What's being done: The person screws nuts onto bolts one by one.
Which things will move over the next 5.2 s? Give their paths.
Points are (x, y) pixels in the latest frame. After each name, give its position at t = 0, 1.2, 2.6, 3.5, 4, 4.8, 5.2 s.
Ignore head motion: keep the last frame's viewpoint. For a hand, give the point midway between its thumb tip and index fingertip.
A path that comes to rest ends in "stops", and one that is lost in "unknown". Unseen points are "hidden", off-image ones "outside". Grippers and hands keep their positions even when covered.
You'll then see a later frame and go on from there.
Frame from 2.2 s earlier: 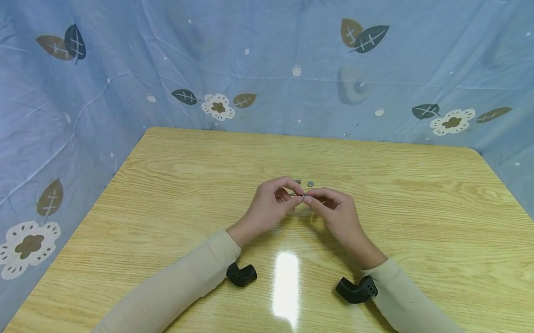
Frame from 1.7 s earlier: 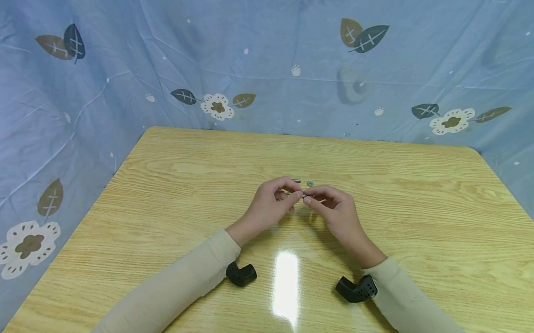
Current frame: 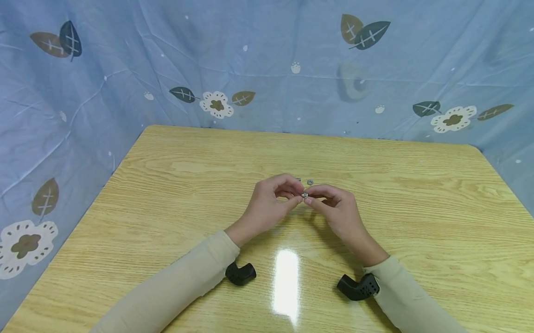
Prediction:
short silver bolt: (304, 195) (306, 196) (302, 198) (302, 195) (300, 198) (295, 203) (295, 204)
small silver hex nut: (305, 195) (308, 196) (302, 198) (299, 195) (297, 198) (293, 203) (293, 204)
left hand: (305, 195) (308, 196) (304, 200) (301, 199) (297, 203) (291, 206) (291, 205)
right hand: (306, 196) (309, 196) (307, 198) (310, 196) (306, 199) (300, 205) (300, 206)

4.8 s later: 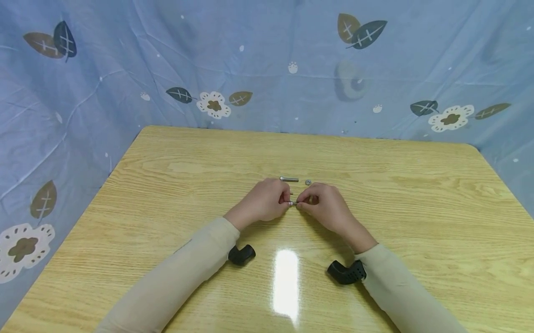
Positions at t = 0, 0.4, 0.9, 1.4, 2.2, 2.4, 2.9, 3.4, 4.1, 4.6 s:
left hand: (289, 206) (289, 205) (288, 205) (282, 197) (281, 193) (282, 193) stops
right hand: (298, 206) (298, 206) (299, 206) (304, 201) (309, 195) (308, 194) stops

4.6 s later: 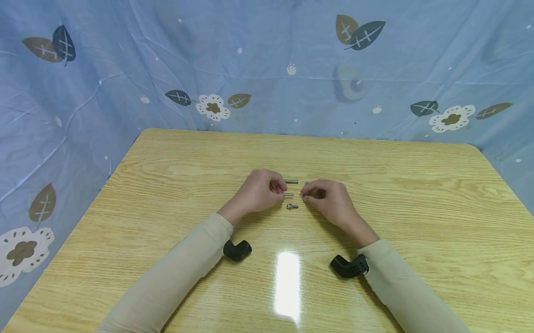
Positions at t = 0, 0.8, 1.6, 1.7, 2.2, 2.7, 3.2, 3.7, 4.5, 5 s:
thin silver bolt: (288, 194) (289, 195) (294, 191) (295, 191) (296, 187) (298, 185) (298, 184) (299, 185) (300, 183) (301, 179)
small silver hex nut: (303, 195) (303, 197) (302, 191) (302, 190) (304, 187) (305, 185) (306, 184) (306, 184) (308, 183) (308, 179)
left hand: (285, 195) (287, 196) (293, 192) (293, 190) (295, 186) (296, 184) (297, 182) stops
right hand: (304, 196) (304, 198) (304, 190) (304, 189) (305, 188) (307, 186) (307, 186) (308, 186) (310, 178) (309, 181)

